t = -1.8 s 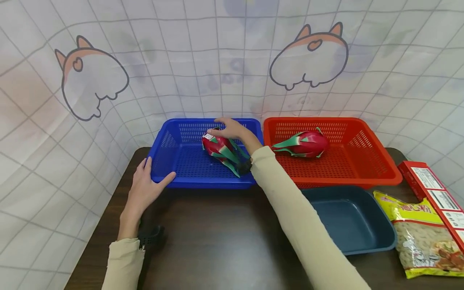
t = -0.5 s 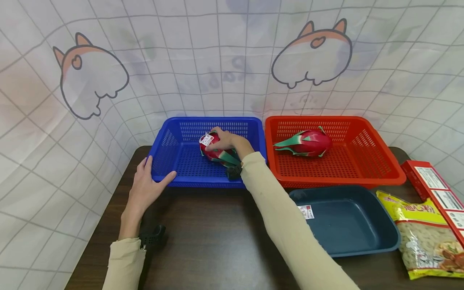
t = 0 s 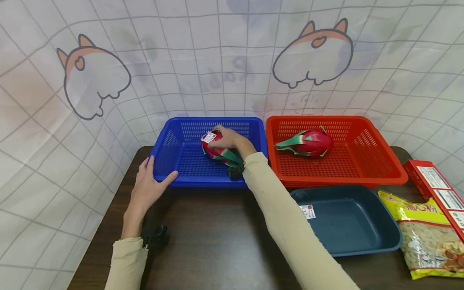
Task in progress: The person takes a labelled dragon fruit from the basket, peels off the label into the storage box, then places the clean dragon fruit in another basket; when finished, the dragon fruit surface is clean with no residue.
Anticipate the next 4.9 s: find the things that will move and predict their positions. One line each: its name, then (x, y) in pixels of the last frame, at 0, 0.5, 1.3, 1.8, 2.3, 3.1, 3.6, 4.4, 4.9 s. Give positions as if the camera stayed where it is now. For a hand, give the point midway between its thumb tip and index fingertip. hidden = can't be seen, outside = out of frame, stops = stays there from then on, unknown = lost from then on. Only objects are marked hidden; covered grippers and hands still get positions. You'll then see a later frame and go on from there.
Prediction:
red dragon fruit: (219, 148) (209, 138) (203, 147) (218, 202) (230, 225) (233, 228) stops
white and red fruit label: (209, 138) (199, 128) (195, 139) (209, 198) (219, 220) (224, 220) stops
right hand: (211, 138) (203, 129) (203, 141) (216, 194) (226, 216) (229, 218) (236, 216) stops

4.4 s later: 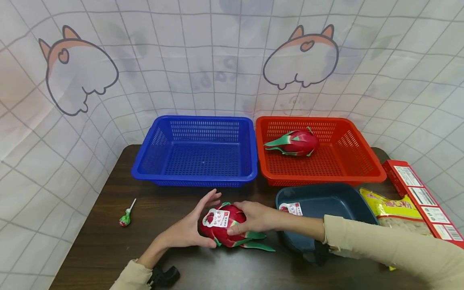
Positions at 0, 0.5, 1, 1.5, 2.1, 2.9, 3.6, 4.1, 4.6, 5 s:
right hand: (229, 215) (228, 217) (220, 217) (218, 216) (218, 210) stops

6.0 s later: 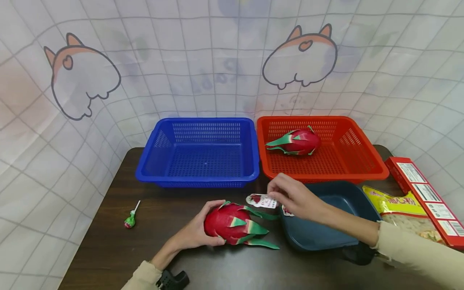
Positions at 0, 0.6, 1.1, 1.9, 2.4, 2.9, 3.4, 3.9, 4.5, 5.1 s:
white and red fruit label: (262, 201) (300, 225) stops
right hand: (267, 195) (300, 216) (293, 223) (294, 225) (295, 225) (296, 223) (302, 212) (329, 183) (359, 170) (373, 168)

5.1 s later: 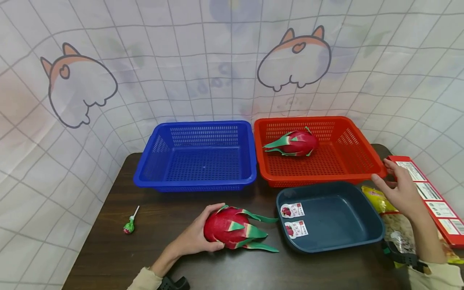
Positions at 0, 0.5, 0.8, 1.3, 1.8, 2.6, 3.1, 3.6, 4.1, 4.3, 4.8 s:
red dragon fruit: (229, 227) (230, 228) (230, 228) (234, 229) (235, 229) (227, 221) (250, 190) (296, 147) (308, 146) (308, 148) (302, 164)
left hand: (224, 220) (227, 221) (227, 220) (231, 226) (232, 227) (226, 218) (246, 190) (289, 148) (306, 143) (306, 146) (295, 166)

